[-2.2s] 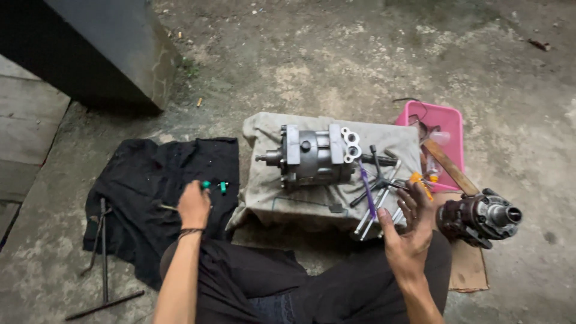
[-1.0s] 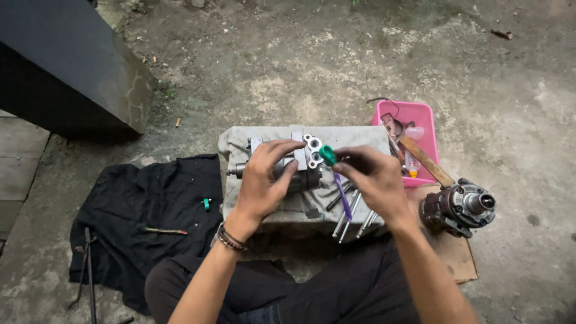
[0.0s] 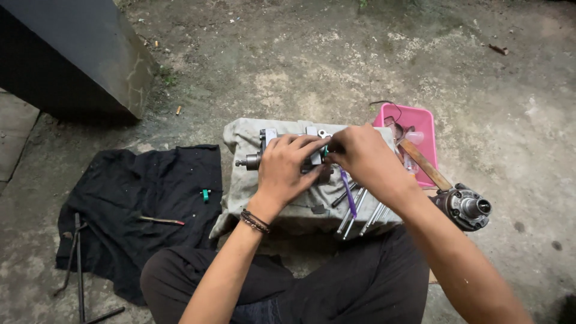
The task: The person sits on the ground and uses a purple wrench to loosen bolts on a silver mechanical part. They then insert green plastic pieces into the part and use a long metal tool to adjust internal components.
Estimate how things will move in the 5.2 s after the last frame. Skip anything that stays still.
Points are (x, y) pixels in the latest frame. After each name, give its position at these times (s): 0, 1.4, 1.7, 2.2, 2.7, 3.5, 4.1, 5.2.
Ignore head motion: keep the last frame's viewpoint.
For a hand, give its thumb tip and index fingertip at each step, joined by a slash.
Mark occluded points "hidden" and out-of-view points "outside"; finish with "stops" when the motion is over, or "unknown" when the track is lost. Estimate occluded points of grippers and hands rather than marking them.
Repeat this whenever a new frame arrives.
green plastic cap: (205, 194) (205, 194) (205, 194) (205, 194) (205, 194) (205, 194) (205, 194) (191, 182)
left hand: (322, 169)/(327, 143) (324, 167)/(326, 144) (324, 168)/(328, 148) (325, 165)/(324, 149) (322, 164)/(320, 156) (320, 166)/(320, 159) (297, 167)/(298, 136) (189, 186)/(188, 178)
right hand: (333, 159)/(334, 156) (344, 147)/(343, 143) (339, 156)/(337, 152) (341, 160)/(340, 155) (332, 161)/(334, 157) (333, 149)/(338, 152) (320, 151)/(349, 154) (392, 183)/(395, 178)

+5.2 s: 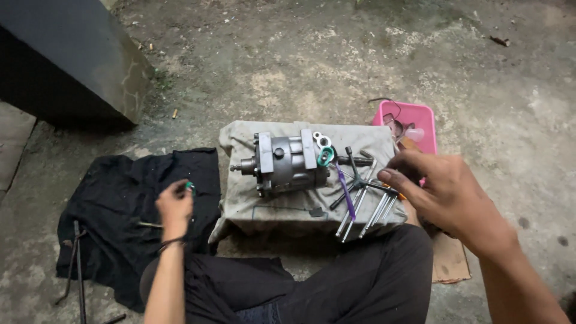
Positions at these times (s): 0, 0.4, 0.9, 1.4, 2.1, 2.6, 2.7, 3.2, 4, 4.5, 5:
green plastic cap: (189, 186) (226, 174) (229, 212) (235, 209) (266, 220) (291, 228) (294, 228) (309, 233) (332, 110) (318, 112) (332, 136)
small metal bolt: hidden hidden hidden hidden (282, 225) (300, 231) (302, 230) (315, 233) hidden hidden hidden
left hand: (187, 191)/(185, 183) (227, 175)/(225, 159) (227, 214)/(237, 205) (241, 216)/(235, 201) (271, 234)/(258, 209) (292, 242)/(286, 222) (295, 242)/(289, 224) (307, 249)/(304, 230) (296, 167)/(235, 145) (279, 143)/(252, 134) (272, 139)/(265, 127)
right hand: (384, 181)/(388, 175) (324, 193)/(322, 180) (290, 237)/(289, 225) (258, 208)/(274, 215) (289, 231)/(291, 221) (300, 239)/(302, 229) (302, 239)/(303, 228) (312, 239)/(317, 228) (338, 89)/(329, 109) (329, 93)/(311, 109) (348, 117)/(326, 134)

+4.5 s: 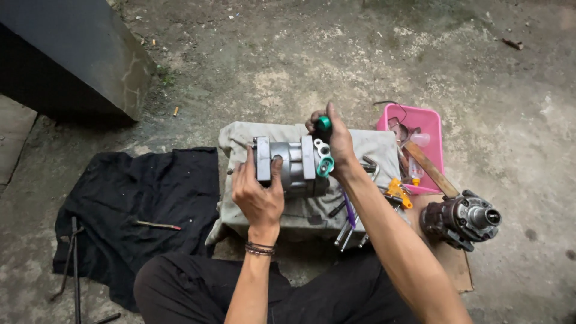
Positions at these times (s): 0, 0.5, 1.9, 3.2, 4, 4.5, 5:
silver compressor: (288, 166) (288, 177) (278, 177) stops
green plastic cap: (323, 123) (337, 153) (302, 196) (299, 210) stops
left hand: (281, 158)/(252, 146) (273, 155)/(266, 141) (275, 197)/(284, 173) (304, 212)/(298, 197) (305, 212)/(299, 201) stops
right hand: (335, 104)/(316, 119) (355, 134)/(330, 151) (305, 192)/(307, 184) (306, 205)/(305, 195) (309, 203)/(308, 196) (316, 204)/(318, 199) (315, 196)/(320, 197)

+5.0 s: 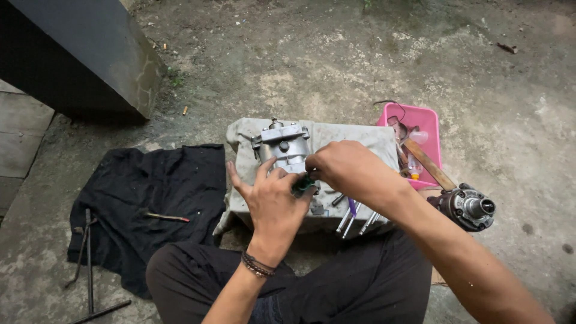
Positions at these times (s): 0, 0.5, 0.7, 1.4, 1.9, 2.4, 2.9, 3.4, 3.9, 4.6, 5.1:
long silver hex key: hidden hidden hidden hidden hidden hidden (361, 198) (361, 198) (361, 198) (361, 198) (382, 180)
left hand: (313, 186)/(303, 179) (312, 186)/(298, 178) (312, 184)/(300, 177) (306, 182)/(295, 179) (309, 187)/(303, 179) (308, 186)/(302, 176) (312, 195)/(298, 166) (280, 201)/(268, 181) (332, 239)/(328, 230) (356, 217)/(357, 202) (356, 220)/(358, 202)
right hand: (319, 173)/(324, 174) (322, 166)/(324, 174) (318, 172)/(327, 174) (325, 169)/(322, 152) (318, 168)/(316, 172) (318, 170)/(324, 172) (370, 146)/(379, 158) (396, 210)/(396, 204) (394, 206)/(401, 198) (393, 176)/(402, 178) (407, 153)/(424, 140)

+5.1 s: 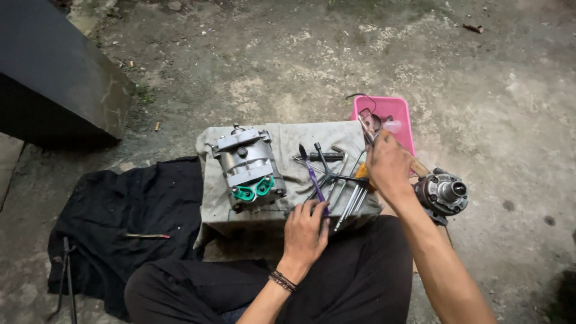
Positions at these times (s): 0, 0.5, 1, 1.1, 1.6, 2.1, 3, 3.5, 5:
long silver hex key: (349, 177) (353, 156) hidden hidden hidden (295, 126) (300, 129) (294, 119) (259, 225)
left hand: (325, 221)/(325, 202) (324, 224)/(327, 205) (306, 248)/(310, 232) (291, 250)/(293, 237) (287, 192)/(272, 169) (281, 183)/(274, 175) (284, 183)/(278, 178) (286, 188)/(277, 181) (292, 191)/(284, 182)
right hand: (371, 147)/(386, 132) (380, 121)/(380, 126) (377, 105)/(363, 115) (342, 138)/(330, 143) (285, 182)/(285, 172) (266, 181)/(281, 181) (284, 178)/(292, 172) (290, 179)/(285, 171) (265, 206)/(254, 214)

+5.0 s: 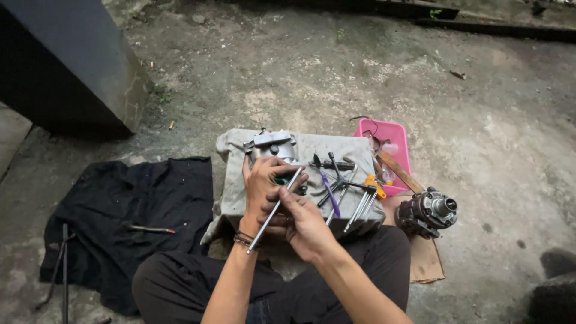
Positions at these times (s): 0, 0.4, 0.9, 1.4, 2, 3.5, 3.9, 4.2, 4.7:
long silver hex key: (275, 210) (284, 213) (336, 179) (327, 161) (314, 143) (294, 214) (296, 214) (291, 214) (325, 167)
right hand: (285, 191)/(271, 198) (275, 226)/(266, 231) (349, 190)/(344, 177) (345, 156)/(336, 155) (325, 133)/(318, 136) (300, 203)/(287, 212) (299, 202)/(290, 213) (291, 213)/(283, 223) (339, 165)/(335, 162)

